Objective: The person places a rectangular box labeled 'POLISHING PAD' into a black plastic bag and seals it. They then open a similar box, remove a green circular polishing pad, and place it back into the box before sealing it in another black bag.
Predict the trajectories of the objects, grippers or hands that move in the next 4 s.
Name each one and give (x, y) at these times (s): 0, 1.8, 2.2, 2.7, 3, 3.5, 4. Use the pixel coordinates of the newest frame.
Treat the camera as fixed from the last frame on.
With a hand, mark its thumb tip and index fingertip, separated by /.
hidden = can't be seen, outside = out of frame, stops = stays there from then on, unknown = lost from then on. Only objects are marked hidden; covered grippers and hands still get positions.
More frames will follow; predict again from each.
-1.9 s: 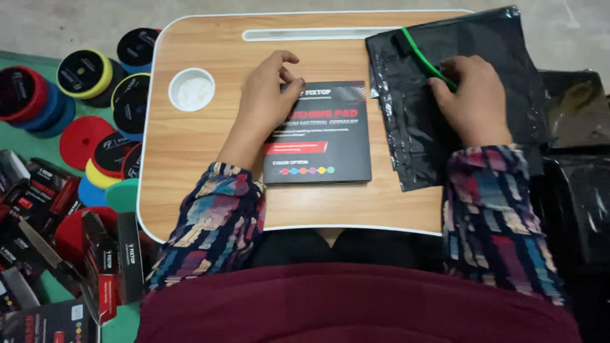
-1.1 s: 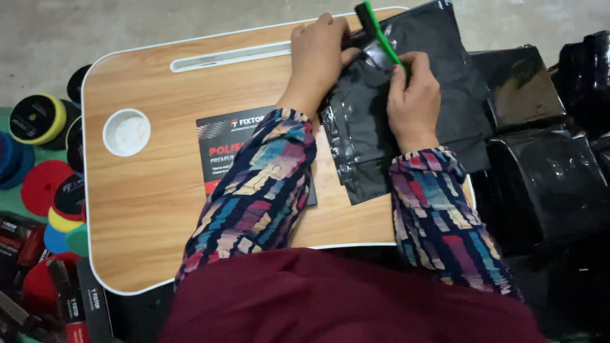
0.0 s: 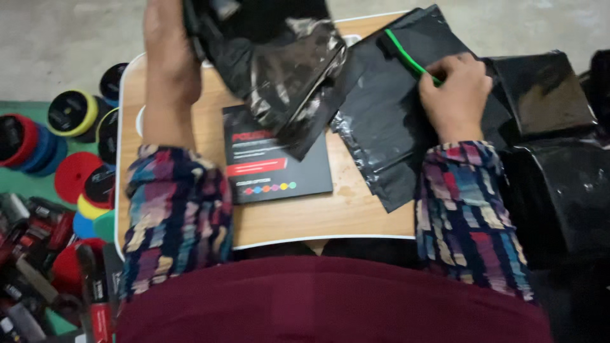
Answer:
green-handled brush: (412, 59) (422, 71) stops
black plastic bag: (267, 62) (213, 128) (203, 124) (204, 126) (199, 128) (194, 121) (147, 99)
right hand: (428, 77)/(427, 74) (294, 84)/(300, 64) (272, 103)/(292, 71) (269, 106)/(283, 74) (267, 104)/(281, 74) (275, 89)/(287, 78) (264, 98)/(273, 78)

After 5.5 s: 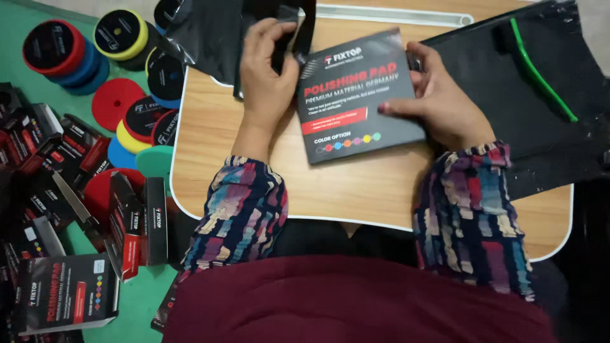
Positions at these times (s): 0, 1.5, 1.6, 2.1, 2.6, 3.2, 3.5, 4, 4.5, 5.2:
black polishing pad box: (360, 97) (384, 108) (382, 114) (375, 96) (379, 89) (383, 83) (383, 88) (372, 96) (361, 113) (348, 130)
black plastic bag: (234, 33) (287, 21) (286, 19) (290, 20) (286, 31) (288, 47) (286, 57) (273, 56) stops
left hand: (282, 54)/(290, 27) (298, 70)/(321, 58) (300, 68)/(320, 66) (302, 95)/(336, 49) (299, 112)/(337, 59) (338, 127)/(363, 75) (374, 107)/(356, 63) (377, 43)/(351, 43) (357, 51)/(352, 46) (360, 64)/(362, 60)
right hand: (388, 103)/(405, 49) (431, 59)/(432, 57) (427, 62)/(426, 59) (434, 50)/(438, 53) (442, 41)/(445, 47) (446, 42)/(449, 50) (435, 45)/(439, 50) (420, 56)/(430, 59) (399, 83)/(402, 61) (387, 97)/(383, 54)

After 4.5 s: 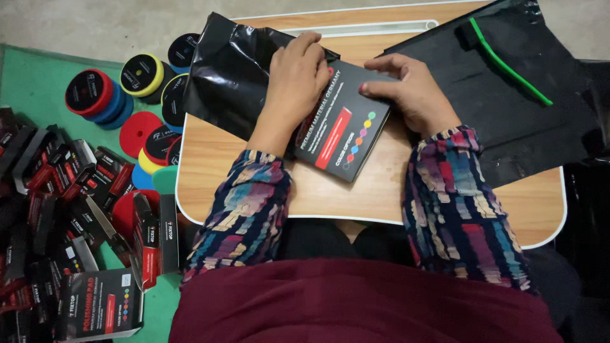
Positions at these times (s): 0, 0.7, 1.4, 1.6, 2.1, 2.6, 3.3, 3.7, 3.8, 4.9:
black polishing pad box: (335, 118) (327, 134) (323, 108) (319, 100) (321, 98) (326, 99) (328, 107) (332, 104) (327, 103) (301, 81)
black plastic bag: (250, 76) (246, 76) (281, 51) (284, 51) (282, 53) (284, 57) (280, 65) (276, 73) (276, 72) (277, 65)
left hand: (325, 63)/(321, 59) (326, 74)/(328, 70) (273, 102)/(249, 82) (271, 121)/(252, 93) (261, 122)/(258, 116) (263, 123)/(256, 123) (266, 128)/(261, 124) (279, 134)/(275, 138) (281, 135)/(276, 139) (298, 136)/(297, 125)
right hand: (362, 86)/(366, 66) (354, 100)/(349, 63) (357, 90)/(347, 60) (360, 85)/(351, 57) (362, 82)/(353, 59) (366, 82)/(358, 59) (366, 86)/(357, 62) (369, 82)/(364, 59) (369, 80)/(368, 60) (363, 76)/(366, 68)

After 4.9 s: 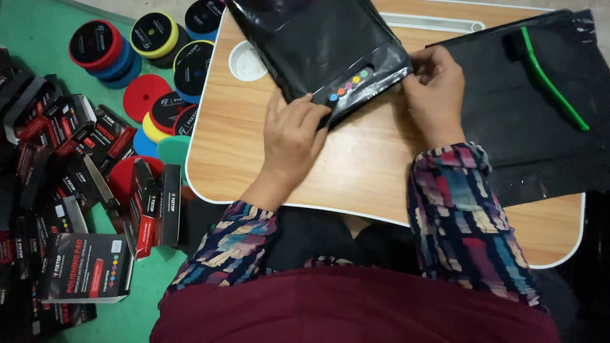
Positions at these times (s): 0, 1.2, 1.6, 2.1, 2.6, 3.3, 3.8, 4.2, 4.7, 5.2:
black plastic bag: (316, 46) (295, 72) (325, 91) (331, 97) (335, 100) (343, 117) (341, 107) (314, 79) (305, 72) (340, 63)
left hand: (326, 124)/(328, 113) (390, 118)/(384, 114) (423, 164)/(416, 155) (374, 114)/(372, 91) (324, 79)/(317, 47) (337, 86)/(333, 36) (336, 97)/(330, 32) (297, 60)/(289, 26) (287, 53)/(279, 24) (258, 34)/(291, 40)
right hand: (402, 71)/(408, 63) (363, 129)/(369, 127) (365, 159)/(370, 157) (374, 179)/(377, 178) (392, 227)/(395, 224) (354, 84)/(351, 48) (360, 80)/(357, 51) (375, 89)/(361, 55) (376, 100)/(354, 100) (412, 56)/(414, 74)

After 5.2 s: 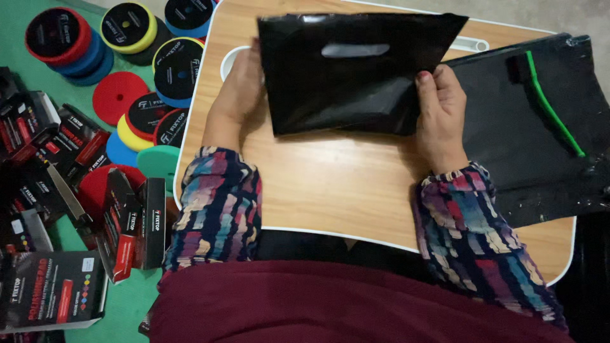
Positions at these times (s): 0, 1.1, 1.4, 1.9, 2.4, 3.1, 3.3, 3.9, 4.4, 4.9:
black plastic bag: (351, 76) (338, 85) (341, 104) (338, 115) (390, 93) (452, 168) (501, 204) (511, 233) (431, 203) (427, 211)
left hand: (265, 42)/(297, 48) (279, 34)/(284, 29) (292, 40)/(295, 36) (296, 47)/(299, 42) (304, 38)/(277, 0) (391, 186)/(396, 160) (446, 214)/(447, 187) (484, 280)/(464, 235) (417, 248)/(388, 222) (421, 251)/(376, 215)
right hand: (425, 73)/(427, 91) (413, 72)/(424, 57) (420, 72)/(432, 35) (402, 83)/(416, 44) (468, 76)/(540, 11) (548, 284)/(609, 285) (593, 275)/outside (606, 286)/(592, 249) (466, 197)/(478, 183) (470, 211)/(499, 193)

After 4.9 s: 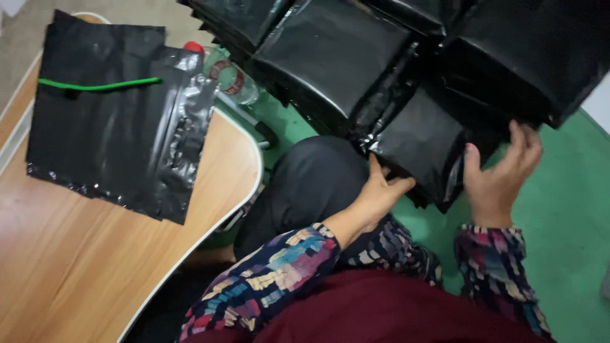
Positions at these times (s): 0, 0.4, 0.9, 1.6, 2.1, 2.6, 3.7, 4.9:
black plastic bag: (427, 145) (509, 206) hidden hidden hidden hidden hidden hidden
black polishing pad box: (147, 111) (147, 111) (147, 111) (115, 132) (129, 118) outside outside outside
left hand: (412, 177)/(376, 149) (487, 253)/(487, 221) (438, 232)/(461, 213) (111, 156)/(85, 154) (126, 156)/(110, 155) (129, 30)/(101, 2) outside outside
right hand: (470, 144)/(504, 125) (505, 221)/(534, 199) (519, 237)/(523, 229) (118, 125)/(101, 109) (122, 119)/(118, 96) outside outside outside

